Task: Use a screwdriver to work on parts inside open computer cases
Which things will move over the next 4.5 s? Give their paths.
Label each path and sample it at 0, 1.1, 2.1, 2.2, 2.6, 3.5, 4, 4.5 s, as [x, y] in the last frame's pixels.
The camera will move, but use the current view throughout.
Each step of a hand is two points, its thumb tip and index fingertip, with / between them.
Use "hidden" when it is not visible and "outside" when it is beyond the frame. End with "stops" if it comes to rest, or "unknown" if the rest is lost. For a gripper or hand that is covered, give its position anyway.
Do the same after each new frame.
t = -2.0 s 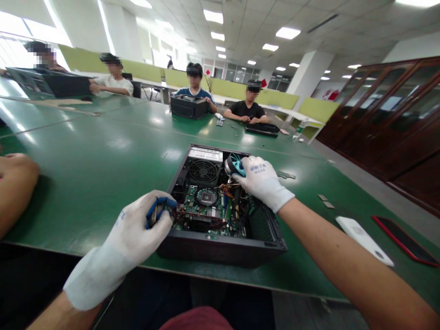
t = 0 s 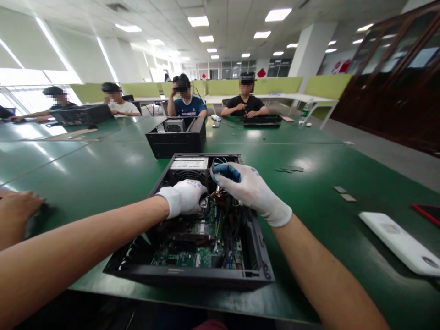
left hand: [201, 209]/[203, 199] [196, 215]/[198, 207] [196, 214]/[198, 205] [196, 213]/[198, 205] [196, 213]/[199, 204] [194, 208]/[201, 200] [193, 201]/[199, 196] [197, 214]/[203, 202]
right hand: [216, 176]/[213, 175] [216, 179]/[213, 181] stops

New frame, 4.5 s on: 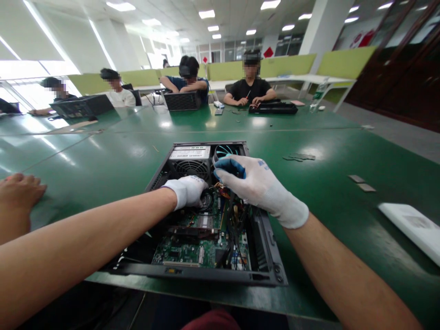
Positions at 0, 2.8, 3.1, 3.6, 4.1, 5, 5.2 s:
black computer case with green motherboard: [201, 217] [183, 226] [136, 218] [65, 209] [15, 188] stops
black computer case with dark motherboard: [184, 100] [184, 100] [184, 100] [184, 100] [184, 100] [182, 129] [182, 131]
CPU cooler with teal fan: [225, 156] outside outside outside outside outside hidden
left hand: [199, 206]/[206, 194] [181, 221]/[182, 208] [173, 265]/[170, 234] [109, 211]/[102, 213] [163, 200]/[159, 198] [184, 196]/[183, 198] [184, 195]/[182, 196]
right hand: [217, 171]/[215, 174] [233, 184]/[226, 168] unknown

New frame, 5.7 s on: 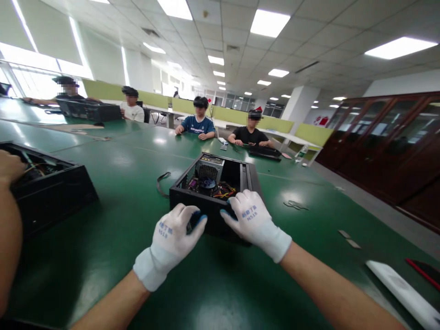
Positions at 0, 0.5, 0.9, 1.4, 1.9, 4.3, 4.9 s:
black computer case with dark motherboard: [214, 195] [304, 292] outside [284, 292] [285, 297] [257, 266] [257, 266]
bundle of colored power cables: [223, 192] [223, 192] [223, 192] [223, 192] [223, 192] [252, 218] [246, 226]
left hand: [203, 219]/[198, 213] [222, 257]/[206, 260] [232, 308]/[213, 310] [239, 329]/outside [240, 326]/outside [241, 325]/outside [240, 324]/outside
right hand: [222, 211]/[232, 207] [272, 295]/[275, 280] outside outside [270, 296]/[273, 272] [250, 212]/[246, 206] [248, 236]/[251, 221]

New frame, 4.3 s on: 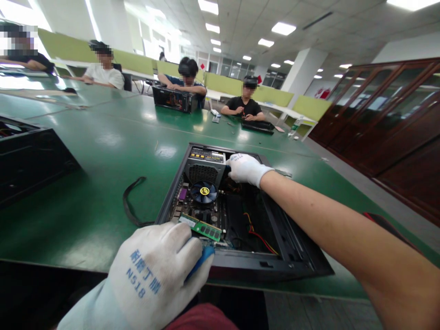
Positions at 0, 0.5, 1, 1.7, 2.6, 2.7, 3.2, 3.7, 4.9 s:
dark CPU cooler fan with yellow logo: [204, 192] [204, 192] [204, 192] [204, 192] [204, 193] [204, 192] [229, 190] [230, 188] [255, 190]
bundle of colored power cables: [232, 178] [226, 185] [228, 182] [232, 178] [231, 172] stops
left hand: [205, 247]/[193, 260] [204, 246]/[192, 261] [202, 246]/[193, 260] [201, 246]/[192, 260] [204, 245]/[193, 256] [204, 245]/[193, 256] [205, 246]/[193, 258] [204, 247]/[192, 259] [208, 204]/[212, 193]
right hand: [231, 175]/[229, 170] [229, 195]/[233, 184] unknown

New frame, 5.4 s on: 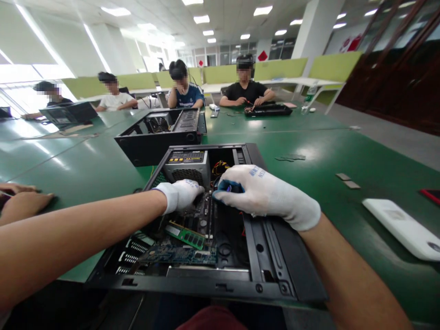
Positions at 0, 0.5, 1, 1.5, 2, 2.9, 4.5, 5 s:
black computer case with dark motherboard: [210, 225] [210, 225] [210, 225] [210, 225] [210, 225] [210, 225] [97, 225] [12, 225]
dark CPU cooler fan with yellow logo: [225, 188] [226, 190] [227, 190] [226, 190] [226, 190] [226, 190] [144, 193] hidden
left hand: [192, 209]/[199, 198] [194, 210]/[198, 202] [191, 209]/[193, 201] [192, 207]/[195, 199] [191, 206]/[195, 198] [193, 208]/[196, 200] [145, 278]/[131, 270] [89, 209]/[77, 211]
right hand: [215, 195]/[222, 195] [216, 198]/[223, 197] [216, 198]/[224, 197] [215, 198]/[224, 197] [216, 198]/[224, 197] [216, 198]/[223, 197] [157, 173]/[178, 164] [120, 175]/[147, 159]

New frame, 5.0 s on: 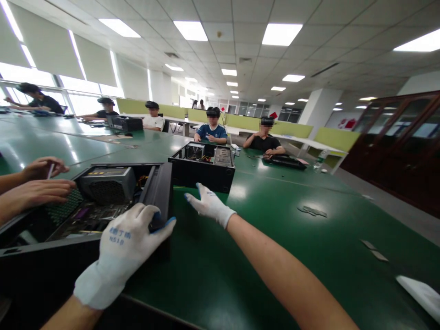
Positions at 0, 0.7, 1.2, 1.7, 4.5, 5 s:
black computer case with dark motherboard: [96, 215] [80, 183] stops
black computer case with red graphics card: [203, 165] [201, 166] [205, 175] [208, 198] [273, 239] [272, 242]
thin yellow wire tie: hidden [173, 184] hidden hidden [192, 236] [192, 230]
left hand: [170, 219]/[157, 217] [194, 237]/[191, 241] [193, 236]/[188, 239] [174, 237]/[165, 234] [193, 256]/[191, 239] [189, 233]/[185, 232]
right hand: [186, 194]/[198, 184] [213, 173]/[219, 165] [225, 181]/[231, 177] [238, 219]/[245, 213] [364, 303]/[361, 285] [361, 302]/[358, 282]

